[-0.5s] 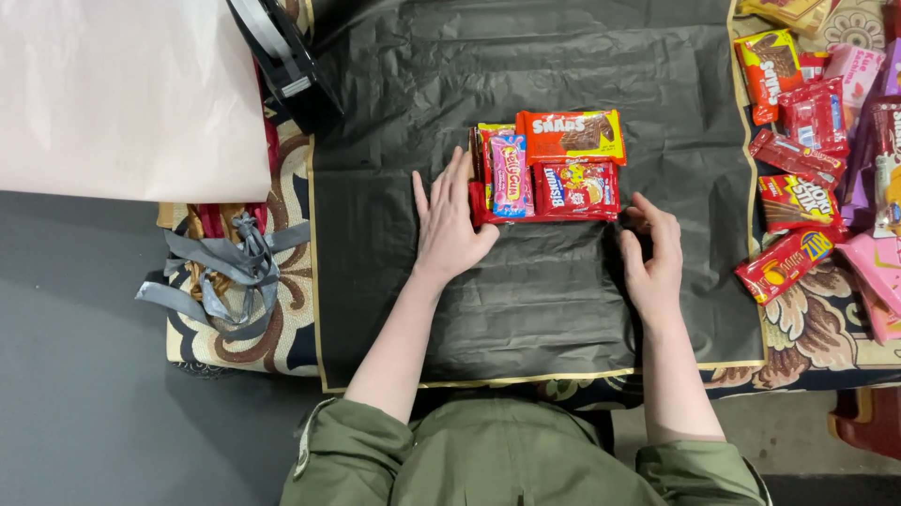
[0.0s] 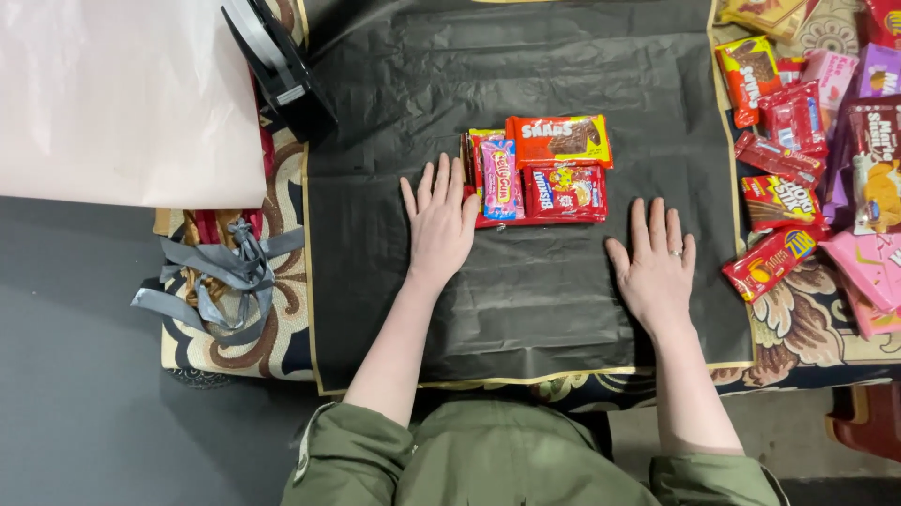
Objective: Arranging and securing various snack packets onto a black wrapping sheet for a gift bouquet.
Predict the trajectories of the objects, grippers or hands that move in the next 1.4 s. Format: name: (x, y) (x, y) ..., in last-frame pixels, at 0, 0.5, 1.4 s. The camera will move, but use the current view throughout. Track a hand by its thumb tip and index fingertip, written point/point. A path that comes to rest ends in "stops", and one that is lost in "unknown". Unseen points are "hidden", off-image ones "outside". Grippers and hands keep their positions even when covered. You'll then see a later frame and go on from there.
left hand: (476, 196)/(459, 161) (449, 190)/(447, 165) (455, 200)/(458, 167)
right hand: (612, 240)/(638, 203) (608, 245)/(636, 206) (760, 200)/(772, 179)

